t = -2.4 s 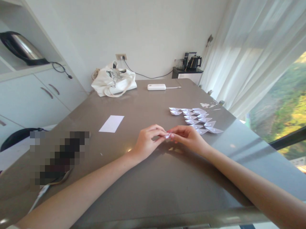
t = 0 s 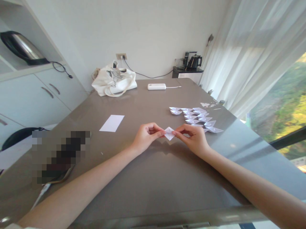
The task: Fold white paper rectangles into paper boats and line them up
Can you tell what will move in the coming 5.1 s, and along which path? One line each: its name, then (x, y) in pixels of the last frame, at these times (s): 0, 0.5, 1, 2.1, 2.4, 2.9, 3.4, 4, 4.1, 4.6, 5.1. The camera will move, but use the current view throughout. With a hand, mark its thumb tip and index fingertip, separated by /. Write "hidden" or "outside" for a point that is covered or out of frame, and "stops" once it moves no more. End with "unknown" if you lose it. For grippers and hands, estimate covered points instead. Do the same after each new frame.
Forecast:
left hand: (168, 133)/(163, 133) (169, 134)/(167, 128) (170, 135)/(170, 131) (170, 134)/(170, 132) (171, 136)/(167, 141) (170, 134)/(169, 138) (171, 135)/(168, 139) (170, 133)/(166, 133) (170, 134)/(166, 130) (171, 137)/(168, 130) (169, 134)/(169, 131)
right hand: (173, 133)/(175, 135) (172, 134)/(174, 138) (171, 135)/(172, 137) (171, 133)/(174, 140) (170, 135)/(173, 140) (171, 132)/(175, 140) (170, 134)/(174, 141) (172, 131)/(172, 126) (172, 131)/(172, 131) (171, 136)/(168, 129) (171, 133)/(168, 130)

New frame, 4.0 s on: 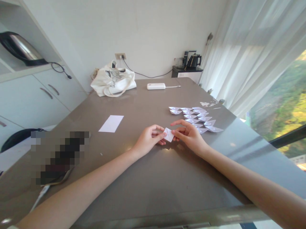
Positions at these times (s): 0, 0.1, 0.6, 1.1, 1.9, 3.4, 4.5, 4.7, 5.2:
right hand: (171, 131)/(171, 126) (172, 131)/(172, 131) (170, 136)/(167, 129) (170, 133)/(167, 131) (171, 132)/(168, 132) (171, 130)/(173, 140) (169, 136)/(168, 135) stops

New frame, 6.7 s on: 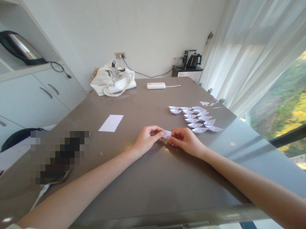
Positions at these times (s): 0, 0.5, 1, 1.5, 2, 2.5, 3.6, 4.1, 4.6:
left hand: (168, 132)/(167, 135) (169, 134)/(168, 137) (171, 135)/(171, 136) (171, 137)/(170, 138) (170, 134)/(169, 135) (163, 126)/(160, 127) (170, 138)/(167, 137) (170, 134)/(166, 133) (169, 134)/(166, 136)
right hand: (166, 139)/(171, 144) (166, 141)/(169, 148) (167, 139)/(170, 145) (170, 135)/(169, 136) (170, 134)/(169, 135) (172, 129)/(173, 130) (168, 137)/(169, 139) (169, 135)/(175, 134) (170, 135)/(174, 130)

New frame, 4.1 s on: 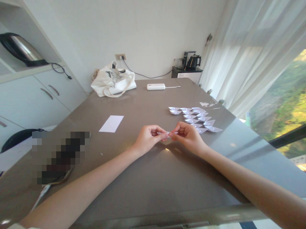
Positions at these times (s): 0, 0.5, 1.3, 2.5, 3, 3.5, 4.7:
right hand: (168, 135)/(174, 135) (170, 136)/(174, 131) (170, 133)/(171, 138) (169, 135)/(168, 131) (169, 136)/(168, 129) (169, 136)/(168, 129) (169, 136)/(167, 136)

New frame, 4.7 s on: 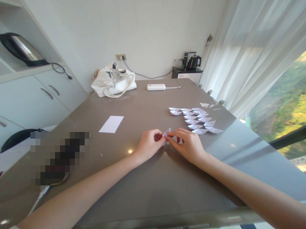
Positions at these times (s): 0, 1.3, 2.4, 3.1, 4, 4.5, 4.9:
left hand: (169, 137)/(166, 140) (170, 136)/(167, 136) (170, 133)/(170, 136) (172, 137)/(170, 138) (168, 133)/(171, 136) (169, 136)/(170, 138) (169, 137)/(171, 141)
right hand: (169, 138)/(168, 137) (172, 136)/(169, 137) (173, 136)/(170, 137) (172, 137)/(171, 140) (169, 135)/(167, 132) (170, 133)/(167, 131) (169, 135)/(168, 136)

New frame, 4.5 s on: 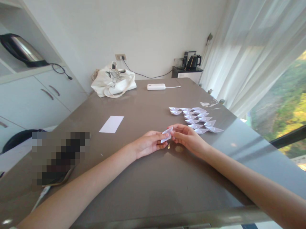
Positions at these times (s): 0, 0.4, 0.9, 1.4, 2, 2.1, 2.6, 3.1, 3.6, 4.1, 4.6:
white folded paper boat: (166, 135) (165, 138) (165, 136) (169, 135) (169, 136) (169, 136) (167, 140) (166, 142) (169, 137) (166, 135) (173, 126)
left hand: (169, 135)/(171, 137) (169, 137)/(171, 141) (168, 136)/(169, 139) (164, 130)/(167, 133) (165, 133)/(170, 135) (166, 133)/(171, 135) (170, 137)/(169, 143) (167, 135)/(168, 141) (167, 140)/(167, 136) (163, 135)/(163, 134) (161, 129)/(163, 134)
right hand: (171, 133)/(167, 130) (169, 134)/(168, 135) (170, 133)/(170, 131) (171, 134)/(170, 130) (171, 135)/(170, 135) (171, 135)/(170, 136) (174, 130)/(171, 131) (172, 133)/(171, 136) (174, 130)/(173, 132) (176, 134)/(173, 134) (183, 125)/(181, 127)

